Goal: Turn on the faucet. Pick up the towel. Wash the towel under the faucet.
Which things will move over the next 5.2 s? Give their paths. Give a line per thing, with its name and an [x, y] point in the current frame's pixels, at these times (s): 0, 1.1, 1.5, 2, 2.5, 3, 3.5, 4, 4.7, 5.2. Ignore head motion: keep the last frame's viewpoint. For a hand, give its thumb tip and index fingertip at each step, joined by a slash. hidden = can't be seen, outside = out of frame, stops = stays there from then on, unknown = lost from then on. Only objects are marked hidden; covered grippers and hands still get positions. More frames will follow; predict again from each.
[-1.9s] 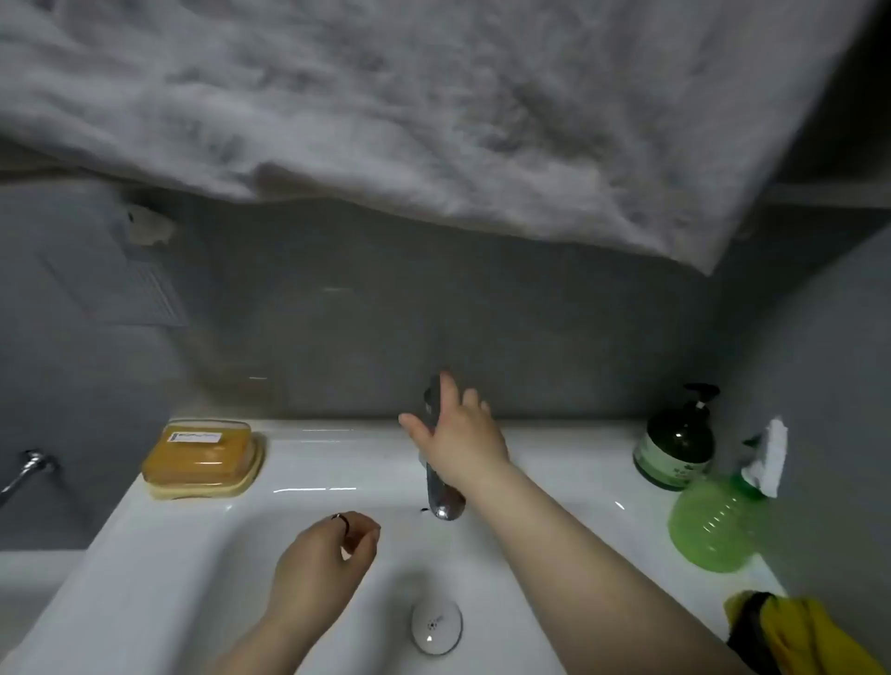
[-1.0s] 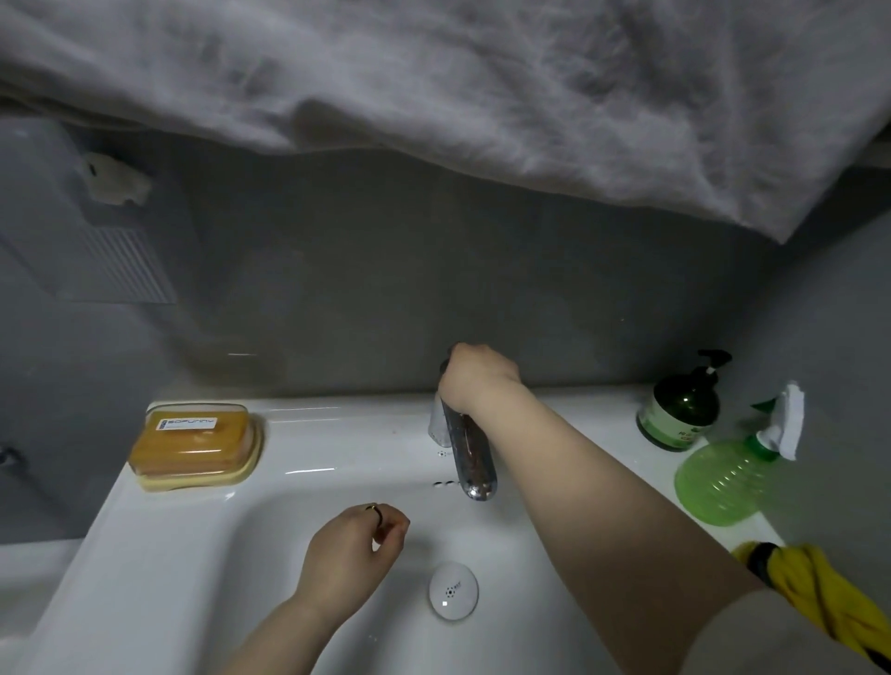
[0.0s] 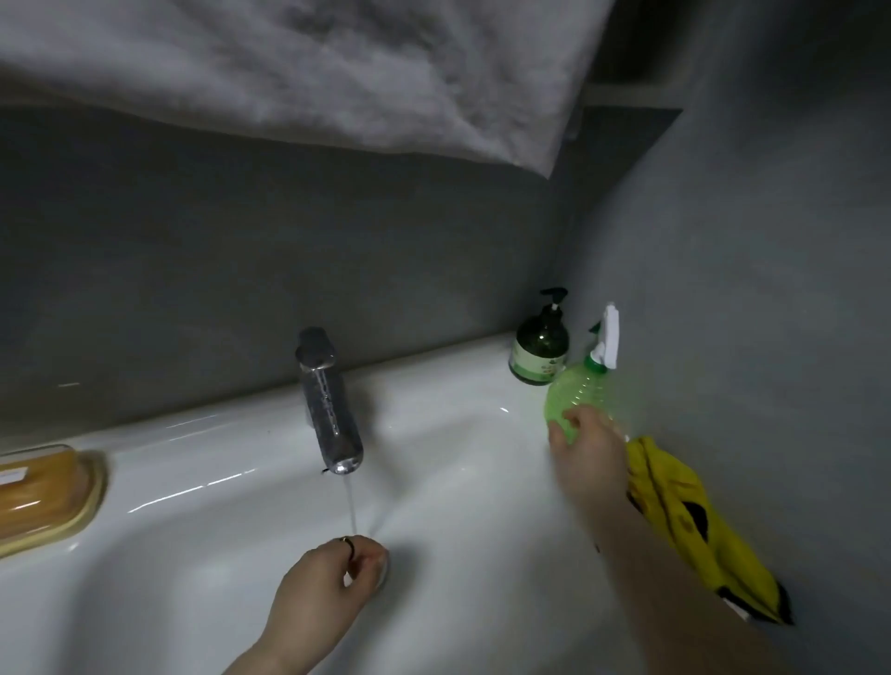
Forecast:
yellow towel with black trim: [696, 529] [669, 520] [397, 584] [333, 586] [310, 555] [348, 542] [352, 525] [348, 574] [339, 576] [359, 538]
left hand: [379, 556]/[391, 571] [466, 450]/[525, 499] [404, 550]/[411, 540] [342, 532]/[334, 550] [294, 483]/[313, 483] [318, 568]/[298, 558] [318, 502]/[348, 523] [327, 484]/[355, 502] [328, 477]/[351, 486] [360, 546]/[363, 551]
right hand: [551, 423]/[563, 415] [628, 396]/[660, 415] [398, 616]/[396, 622] [358, 505]/[363, 522] [359, 521]/[352, 486] [370, 478]/[363, 474] [408, 423]/[390, 438] [344, 485]/[335, 516] [331, 480]/[317, 509] [381, 432]/[373, 465]

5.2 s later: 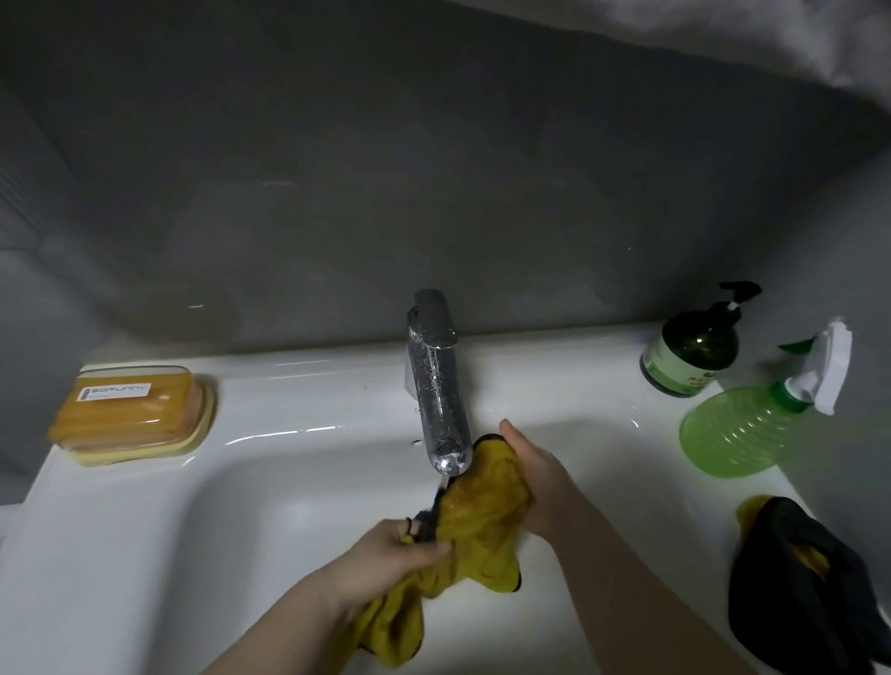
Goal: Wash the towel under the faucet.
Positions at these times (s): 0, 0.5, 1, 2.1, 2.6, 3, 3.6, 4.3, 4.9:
yellow towel with black trim: [452, 540] [440, 576] [440, 562] [457, 553] [456, 532] [442, 554] [444, 538] [424, 577] [419, 570]
left hand: [451, 547]/[455, 557] [447, 457]/[462, 492] [445, 458]/[459, 483] [471, 502]/[474, 495] [406, 495]/[416, 508] [468, 511]/[470, 522] [444, 494]/[416, 497] [433, 473]/[447, 496] [436, 470]/[444, 491]
right hand: [489, 422]/[473, 455] [443, 452]/[433, 475] [453, 454]/[443, 475] [455, 513]/[438, 500] [509, 499]/[498, 479] [457, 545]/[442, 521] [475, 481]/[477, 480] [422, 470]/[421, 515] [422, 466]/[423, 515]

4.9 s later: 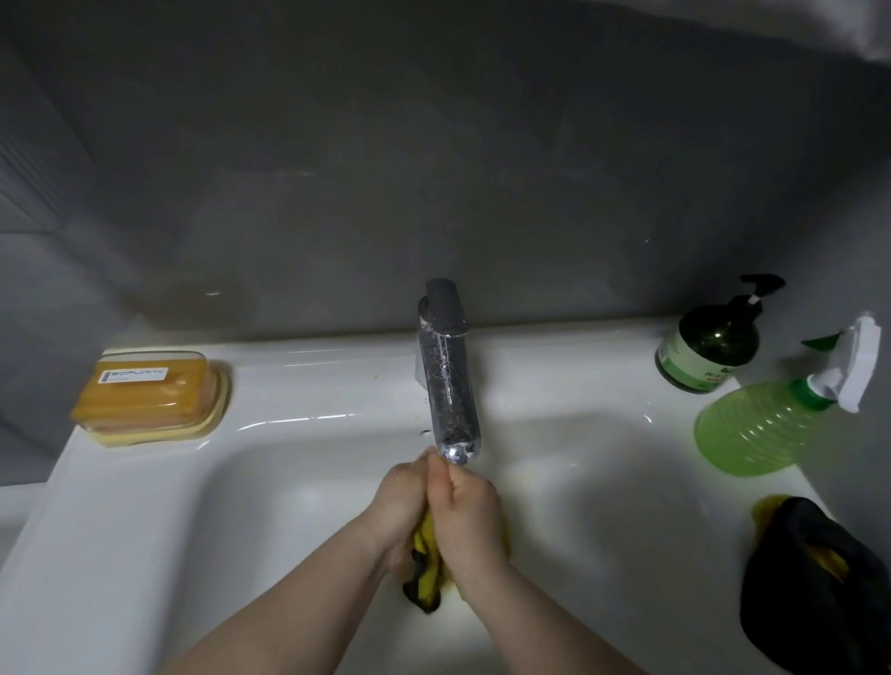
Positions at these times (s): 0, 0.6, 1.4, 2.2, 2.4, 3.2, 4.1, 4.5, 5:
yellow towel with black trim: [426, 557] [448, 538] [420, 558] [451, 530] [440, 531] [441, 538] [421, 516] [451, 517] [434, 538]
left hand: [444, 459]/[451, 480] [442, 471]/[439, 495] [426, 430]/[454, 465] [416, 442]/[452, 468] [420, 455]/[419, 485] [427, 471]/[439, 478] [370, 424]/[384, 442] [421, 509]/[419, 517] [435, 456]/[465, 489]
right hand: [431, 455]/[431, 503] [463, 430]/[449, 453] [431, 450]/[414, 485] [487, 436]/[469, 457] [462, 454]/[455, 483] [435, 462]/[433, 473] [506, 546]/[520, 545] [519, 455]/[504, 447] [426, 466]/[425, 496]

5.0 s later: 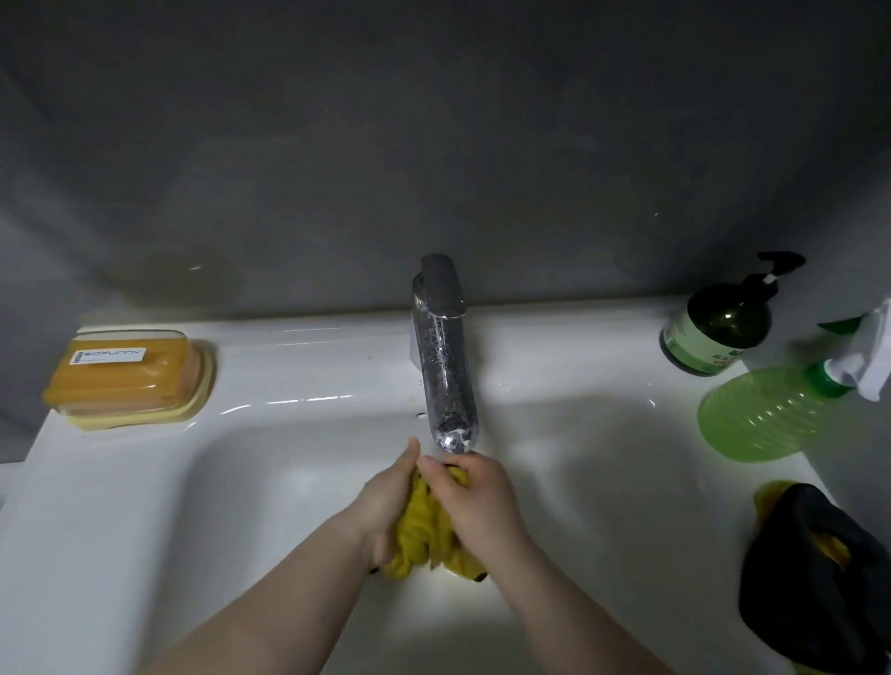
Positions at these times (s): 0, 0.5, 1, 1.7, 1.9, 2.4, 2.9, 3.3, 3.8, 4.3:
yellow towel with black trim: [429, 526] [419, 543] [441, 524] [437, 524] [427, 515] [405, 536] [434, 526] [417, 516] [443, 501] [400, 494]
left hand: [430, 441]/[462, 475] [436, 452]/[449, 471] [422, 435]/[445, 481] [436, 466]/[462, 496] [393, 436]/[429, 462] [404, 427]/[437, 457] [424, 437]/[464, 468] [400, 408]/[382, 452] [407, 515]/[411, 510] [345, 428]/[370, 443]
right hand: [420, 452]/[420, 484] [436, 441]/[423, 469] [468, 419]/[449, 443] [431, 432]/[430, 452] [448, 429]/[441, 440] [401, 430]/[390, 465] [437, 433]/[428, 451] [452, 549]/[448, 538] [477, 456]/[458, 456] [464, 457]/[445, 447]

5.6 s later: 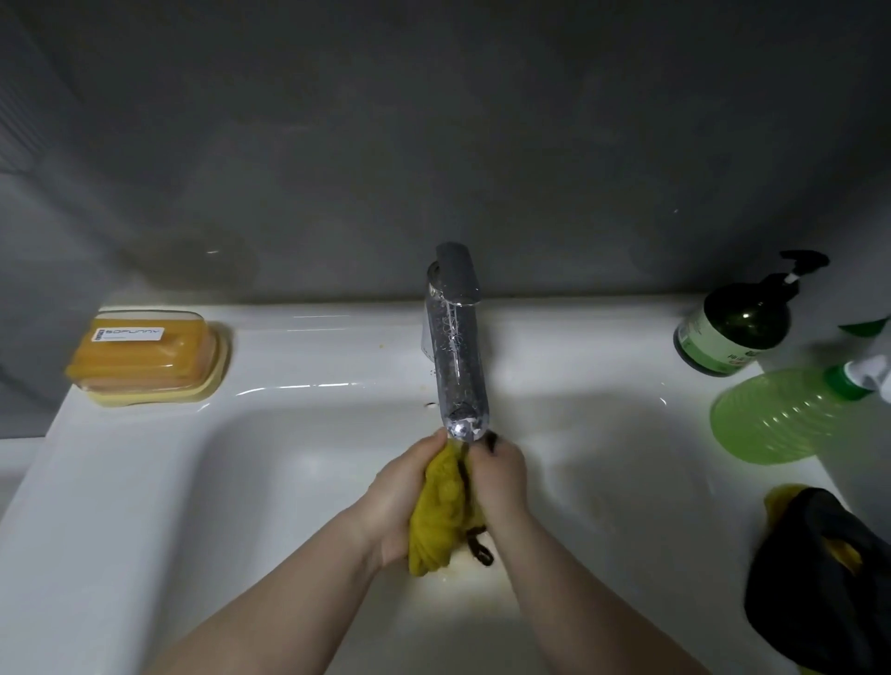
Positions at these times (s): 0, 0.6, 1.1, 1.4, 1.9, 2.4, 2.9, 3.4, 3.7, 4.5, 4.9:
yellow towel with black trim: [444, 509] [434, 510] [439, 471] [455, 504] [440, 472] [430, 485] [441, 485] [460, 521] [477, 515] [478, 506] [457, 513]
left hand: [447, 432]/[476, 457] [438, 500]/[464, 477] [387, 411]/[413, 428] [453, 468]/[455, 428] [409, 397]/[441, 428] [422, 395]/[446, 424] [419, 401]/[451, 419] [457, 513]/[480, 496] [464, 538]/[463, 508] [451, 423]/[458, 448] [465, 478]/[463, 469]
right hand: [470, 425]/[455, 452] [445, 454]/[438, 469] [506, 401]/[486, 416] [483, 409]/[443, 422] [456, 424]/[449, 452] [452, 419]/[433, 448] [488, 422]/[491, 453] [456, 511]/[438, 418] [466, 466]/[446, 461] [541, 510]/[554, 477] [479, 497]/[467, 490]

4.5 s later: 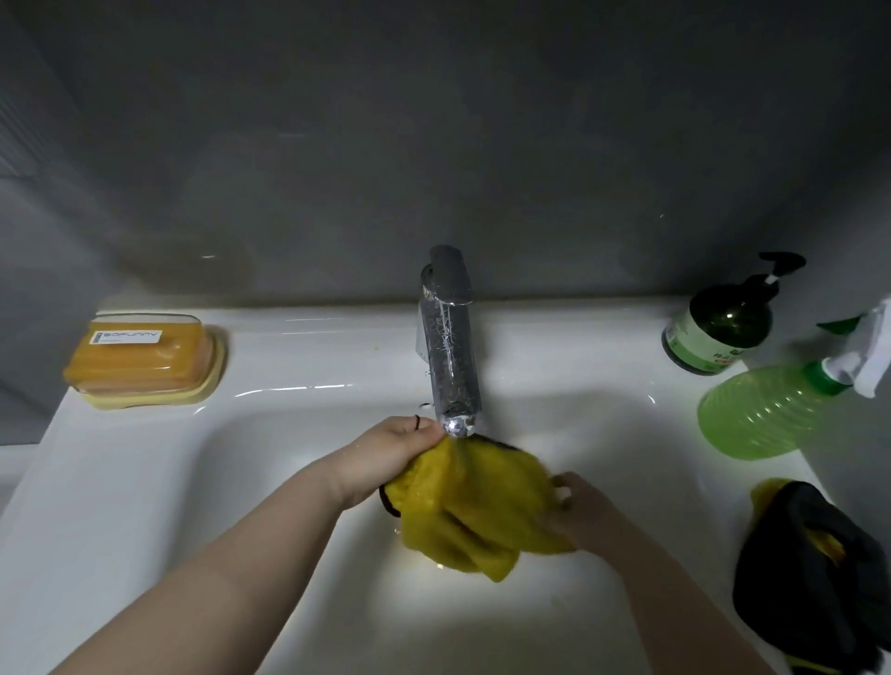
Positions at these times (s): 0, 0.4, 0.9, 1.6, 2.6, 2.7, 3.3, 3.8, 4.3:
yellow towel with black trim: [473, 504] [452, 509] [446, 498] [458, 515] [454, 498] [452, 496] [430, 498] [450, 523] [464, 515]
left hand: [446, 422]/[453, 445] [459, 475]/[457, 465] [410, 406]/[443, 437] [458, 413]/[475, 437] [399, 407]/[428, 436] [388, 400]/[421, 430] [413, 408]/[454, 438] [457, 423]/[467, 453] [485, 457]/[492, 468]
right hand: [535, 508]/[548, 476] [474, 495]/[462, 488] [442, 435]/[442, 453] [460, 404]/[448, 433] [462, 447]/[458, 446] [474, 455]/[470, 453] [434, 447]/[432, 468] [457, 413]/[445, 433] [515, 416]/[507, 454]

